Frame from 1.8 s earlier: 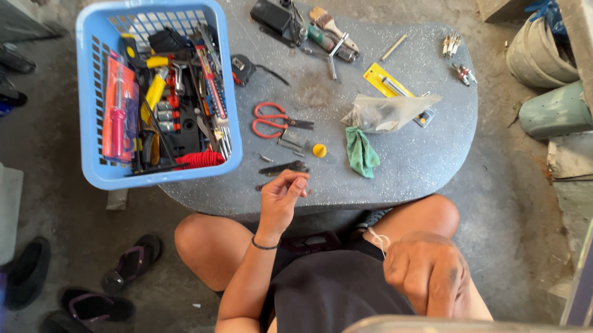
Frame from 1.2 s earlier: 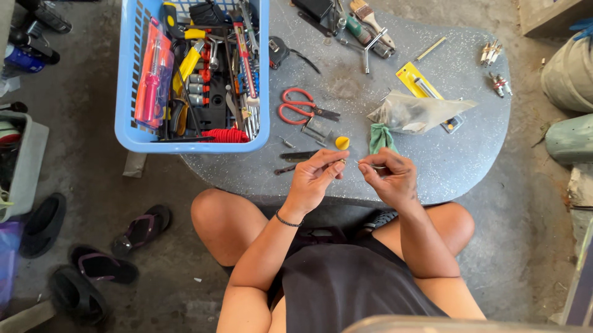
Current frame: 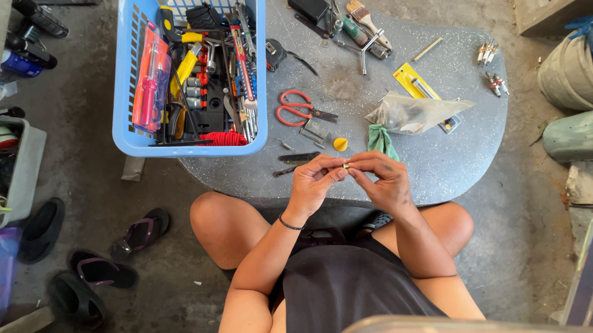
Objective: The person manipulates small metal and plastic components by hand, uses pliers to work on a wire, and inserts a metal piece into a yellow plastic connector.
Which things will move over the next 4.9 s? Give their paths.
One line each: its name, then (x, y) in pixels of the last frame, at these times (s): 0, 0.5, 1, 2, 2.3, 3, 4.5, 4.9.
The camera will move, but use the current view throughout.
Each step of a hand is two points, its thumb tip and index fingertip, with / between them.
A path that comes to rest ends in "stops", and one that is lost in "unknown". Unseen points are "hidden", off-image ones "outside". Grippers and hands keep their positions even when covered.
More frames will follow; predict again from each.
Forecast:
thin white string: (349, 166) (355, 169) (360, 172) (356, 154) (359, 152) (356, 145) stops
small metal screw cap: (346, 166) (365, 183) (335, 164) hidden hidden hidden hidden hidden
left hand: (342, 172)/(344, 161) (365, 189)/(359, 178) (335, 170)/(333, 160) (332, 149)/(331, 144) (324, 139)/(326, 136) (328, 148)/(327, 142) (351, 144)/(345, 133) (338, 141)/(336, 132)
right hand: (352, 171)/(353, 167) (371, 183)/(364, 178) (363, 168)/(363, 167) (360, 148)/(361, 142) (365, 145)/(364, 141) (382, 136)/(385, 120) (368, 144)/(368, 138) (377, 135)/(378, 128)

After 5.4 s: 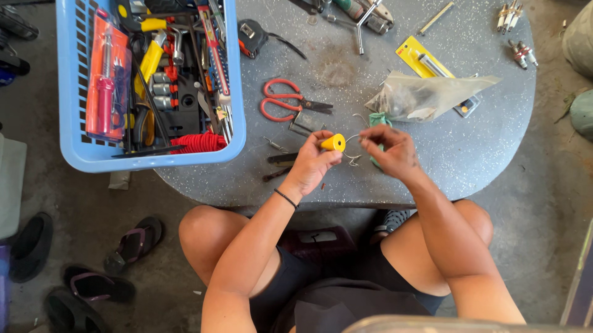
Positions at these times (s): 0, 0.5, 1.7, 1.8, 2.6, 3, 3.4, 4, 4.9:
yellow plastic cone (plumb bob): (335, 143) (334, 149) (340, 159) (340, 158) (315, 157) (280, 171) (321, 182) (381, 172) (327, 175)
thin white string: (352, 152) (355, 153) hidden hidden (344, 171) (307, 169) (304, 170) (347, 162) (338, 158)
left hand: (335, 153)/(331, 135) (331, 139)/(338, 154) (339, 163)/(343, 141) (338, 163)/(343, 140) (313, 152)/(317, 133) (277, 167)/(285, 147) (319, 180)/(323, 158) (374, 171)/(384, 147) (320, 168)/(327, 144)
right hand: (365, 142)/(364, 135) (368, 121)/(370, 115) (346, 166)/(346, 159) (346, 167)/(345, 160) (370, 168)/(360, 167) (374, 164)/(363, 164) (376, 249)/(373, 254) (393, 195)/(396, 187) (589, 174)/(587, 178)

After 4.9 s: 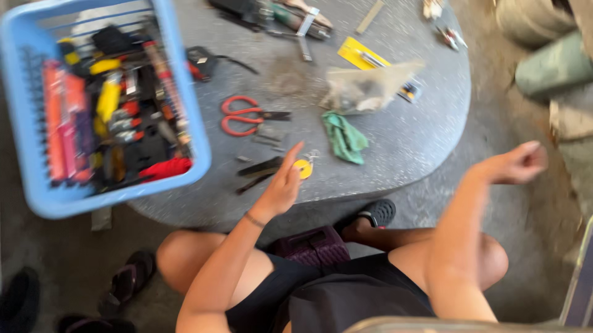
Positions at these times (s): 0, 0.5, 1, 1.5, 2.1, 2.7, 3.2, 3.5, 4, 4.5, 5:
yellow plastic cone (plumb bob): (302, 169) (303, 149) (309, 147) (311, 146) (314, 152) (316, 155) (312, 159) (316, 162) (311, 160) stops
small metal screw cap: hidden hidden (312, 146) hidden hidden (320, 154) stops
left hand: (297, 165)/(300, 143) (296, 151)/(301, 126) (307, 152)/(305, 126) (313, 155)/(303, 123) (323, 165)/(310, 125) (318, 163)/(322, 135) (322, 176)/(317, 144) (321, 174)/(319, 151) (321, 176)/(316, 147) (316, 169)/(316, 149) (316, 168)/(317, 151)
right hand: (541, 141)/(540, 145) (327, 129)/(324, 120) (319, 152)/(314, 143) (319, 153)/(314, 146) (327, 155)/(320, 149) (324, 157)/(320, 150) (322, 160)/(323, 151) (324, 155)/(328, 161) (324, 161)/(324, 153) (326, 158)/(327, 165) (323, 160)/(322, 151)

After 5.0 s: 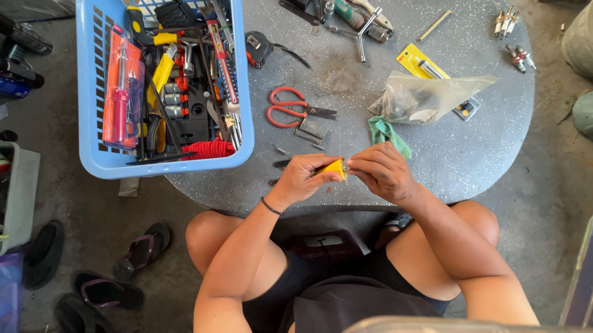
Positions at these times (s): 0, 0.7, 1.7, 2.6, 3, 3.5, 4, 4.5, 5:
yellow plastic cone (plumb bob): (335, 169) (337, 166) (336, 168) (340, 167) (338, 159) (327, 142) (334, 149) (304, 125) (177, 92)
thin white string: hidden hidden hidden (340, 182) (338, 178) (339, 156) (353, 154) hidden hidden
small metal screw cap: (345, 167) (344, 164) (345, 164) (348, 166) (351, 157) (334, 139) (337, 148) (305, 118) (180, 91)
left hand: (340, 179)/(342, 161) (339, 162)/(344, 165) (336, 158)/(342, 167) (335, 167)/(348, 169) (341, 173)/(347, 143) (329, 154)/(330, 132) (332, 160)/(330, 144) (327, 160)/(323, 138) (311, 157)/(310, 154)
right hand: (349, 172)/(351, 163) (347, 167)/(347, 159) (350, 165)/(351, 155) (351, 166)/(351, 162) (353, 159)/(354, 152) (359, 176)/(347, 170) (379, 158)/(372, 160) (332, 58)/(325, 67) (197, 32)/(196, 41)

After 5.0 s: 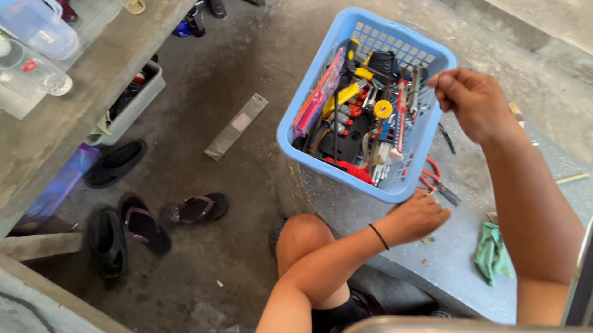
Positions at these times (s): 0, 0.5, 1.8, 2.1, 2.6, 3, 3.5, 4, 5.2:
yellow plastic cone (plumb bob): (383, 109) (411, 68) (403, 74) stops
small metal screw cap: (384, 109) (414, 66) hidden hidden hidden hidden hidden hidden hidden
red-handled scissors: (435, 183) (435, 183) (435, 183) (435, 183) (450, 181) (448, 168) stops
bunch of flat dark wrenches: (433, 231) (433, 231) (433, 231) (433, 231) (433, 231) (433, 231) (431, 232) (424, 231) (479, 263)
left hand: (439, 220)/(441, 218) (435, 223)/(434, 220) (429, 220)/(430, 219) (422, 207)/(426, 202) (426, 189)/(445, 169) (428, 187)/(435, 171) (411, 233)/(411, 224) (405, 236)/(407, 227) (468, 271)/(474, 272)
right hand: (444, 80)/(434, 84) (449, 32)/(441, 39) (440, 61)/(430, 44) (534, 140)/(532, 134) (502, 262)/(504, 252) (507, 269)/(509, 257) (501, 264)/(511, 259) (505, 263)/(515, 258) (482, 257)/(484, 243)

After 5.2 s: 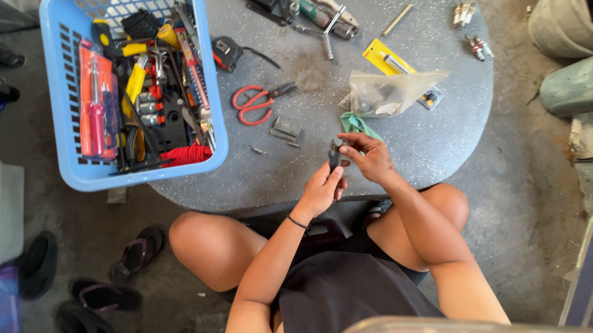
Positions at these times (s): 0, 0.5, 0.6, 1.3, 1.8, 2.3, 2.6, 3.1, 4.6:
left hand: (339, 168)/(349, 164) (328, 161)/(339, 159) (327, 163)/(340, 160) (328, 168)/(335, 160) (336, 174)/(340, 163) (330, 173)/(334, 162) (322, 174)/(331, 169) (318, 178)/(323, 171) (324, 180)/(327, 173)
right hand: (342, 149)/(340, 135) (337, 152)/(340, 154) (339, 151)/(339, 152) (333, 165)/(328, 155) (342, 156)/(335, 150) (343, 154)/(333, 147) (343, 151)/(333, 147) (340, 152)/(331, 145) (338, 152)/(334, 149)

